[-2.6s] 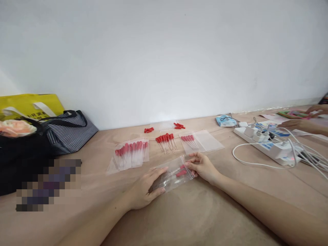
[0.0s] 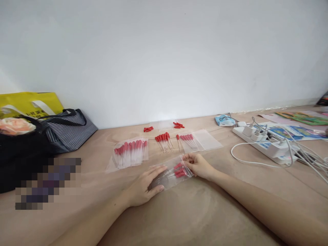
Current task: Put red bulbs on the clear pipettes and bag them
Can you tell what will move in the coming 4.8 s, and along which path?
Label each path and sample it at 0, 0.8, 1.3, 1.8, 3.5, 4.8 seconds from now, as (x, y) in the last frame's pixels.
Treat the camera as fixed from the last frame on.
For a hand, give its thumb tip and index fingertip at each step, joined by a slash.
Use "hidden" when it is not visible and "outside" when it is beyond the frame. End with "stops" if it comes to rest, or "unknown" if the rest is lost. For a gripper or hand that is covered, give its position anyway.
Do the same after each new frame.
clear pipette with red bulb: hidden hidden (196, 151) (185, 160) hidden hidden
clear pipette with red bulb: hidden hidden (169, 139) (169, 139) (177, 137) (177, 163)

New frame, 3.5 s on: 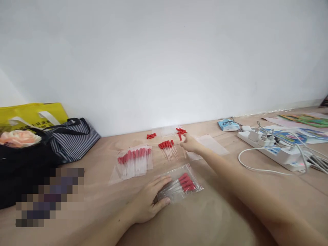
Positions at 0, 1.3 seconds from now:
clear pipette with red bulb: (182, 143) (185, 173)
right hand: (181, 145)/(181, 137) (189, 166)/(188, 164)

